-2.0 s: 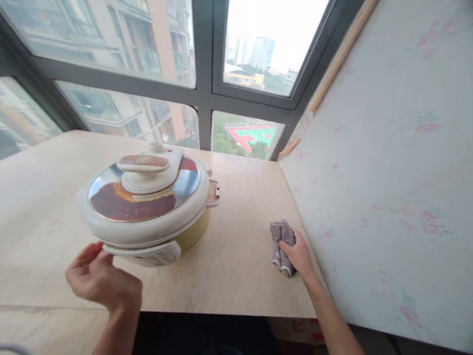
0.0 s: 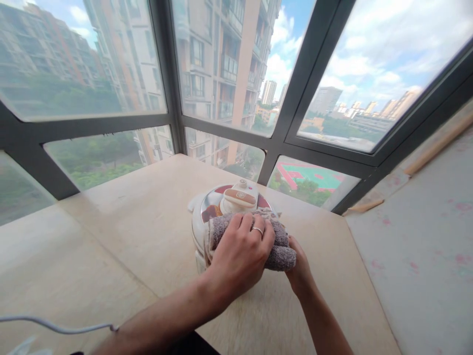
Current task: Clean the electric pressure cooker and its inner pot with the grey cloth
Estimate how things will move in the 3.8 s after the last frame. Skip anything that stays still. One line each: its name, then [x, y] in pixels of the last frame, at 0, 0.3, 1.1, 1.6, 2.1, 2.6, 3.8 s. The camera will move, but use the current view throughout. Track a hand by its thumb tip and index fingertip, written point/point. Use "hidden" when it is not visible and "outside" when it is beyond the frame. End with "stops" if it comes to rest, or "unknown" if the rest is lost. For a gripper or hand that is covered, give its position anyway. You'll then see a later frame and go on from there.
grey cloth: [251, 242] [282, 226] [219, 183] [210, 212] [206, 205] [221, 186] [271, 222]
left hand: [263, 250]/[270, 226] [292, 228]/[293, 216] [224, 183]/[228, 180] [202, 220]/[223, 196] [209, 214]/[223, 193] [220, 192]/[233, 183] [295, 234]/[290, 213]

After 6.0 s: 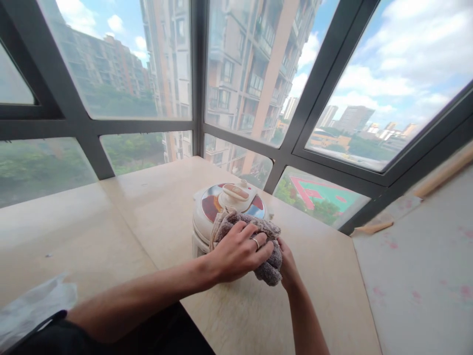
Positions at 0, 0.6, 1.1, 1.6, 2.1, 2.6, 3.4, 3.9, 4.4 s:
white and gold electric pressure cooker: [229, 222] [229, 222] [220, 225] [222, 224] [224, 222] [224, 223] [227, 225] [251, 247] [319, 296]
grey cloth: [250, 245] [191, 201] [196, 187] [188, 198] [190, 197] [189, 197] [186, 202] hidden hidden
left hand: [263, 249]/[269, 244] [197, 207]/[191, 196] [204, 185]/[203, 180] [199, 191]/[200, 189] [199, 192]/[199, 190] [199, 192]/[199, 191] [197, 195]/[194, 194] unknown
right hand: [269, 237]/[264, 236] [254, 201]/[259, 191] [222, 194]/[229, 190] [221, 193]/[225, 191] [221, 194]/[229, 189] [234, 197]/[241, 186] [269, 222]/[269, 231] [300, 242]/[297, 246] [416, 317]/[406, 310]

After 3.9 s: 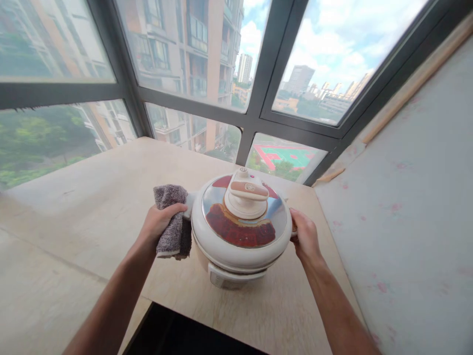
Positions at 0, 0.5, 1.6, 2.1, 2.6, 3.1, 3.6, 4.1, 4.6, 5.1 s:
white and gold electric pressure cooker: [240, 229] [307, 249] [343, 251] [342, 240] stops
grey cloth: hidden hidden [280, 229] [281, 214] [255, 254] [339, 349] [406, 354] [357, 304] [360, 307] [366, 316]
right hand: [288, 211]/[284, 215] [376, 240]/[367, 236] [431, 285]/[404, 258] [412, 267]/[398, 246] [393, 302]/[383, 292] outside/[354, 329] [400, 352]/[405, 336] [374, 303]/[360, 300] [362, 322]/[360, 300] [351, 330]/[348, 312]

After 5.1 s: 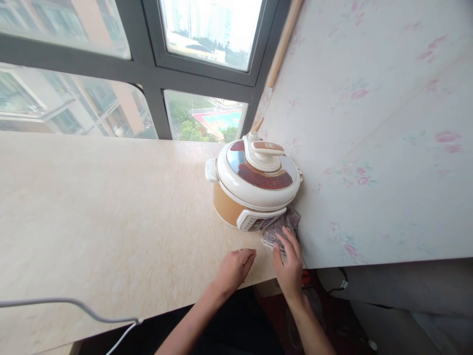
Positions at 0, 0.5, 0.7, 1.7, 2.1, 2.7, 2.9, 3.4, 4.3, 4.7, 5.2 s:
left hand: [254, 254]/[258, 254] [178, 237]/[189, 236] [152, 238]/[177, 226] [156, 254]/[167, 257] [165, 246]/[174, 251] stops
right hand: [274, 244]/[273, 233] [187, 251]/[177, 253] [148, 270]/[137, 249] [178, 243]/[169, 252] [176, 245]/[168, 251] [175, 248]/[168, 256] [174, 248]/[168, 256] stops

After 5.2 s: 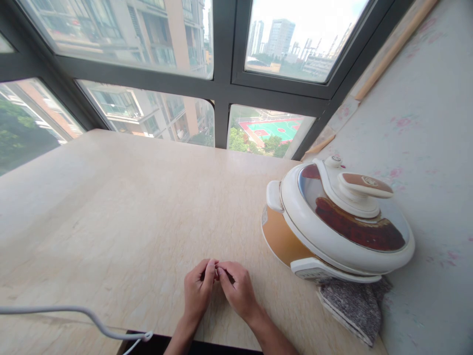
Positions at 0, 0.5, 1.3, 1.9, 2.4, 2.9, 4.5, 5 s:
white and gold electric pressure cooker: [336, 221] [336, 221] [336, 221] [336, 221] [336, 221] [336, 228] [123, 230] outside
left hand: [214, 262]/[219, 269] [214, 262]/[219, 268] [214, 262]/[218, 266] [218, 263]/[216, 262] [253, 235]/[249, 225] [266, 193]/[269, 190] [13, 195]/[39, 185] unknown
right hand: [220, 269]/[211, 276] [220, 269]/[212, 275] [220, 268]/[213, 277] [234, 290]/[225, 291] [409, 310]/[399, 326] [426, 241]/[395, 230] [183, 241]/[196, 209] [36, 256]/[93, 196]

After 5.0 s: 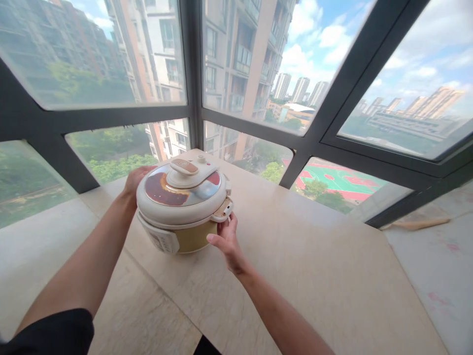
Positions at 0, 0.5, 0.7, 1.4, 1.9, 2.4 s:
grey cloth: outside outside outside outside outside [321, 293]
right hand: [208, 237]/[225, 205] [225, 250]/[231, 218] [248, 269]/[245, 246] outside outside [343, 340]/[327, 302]

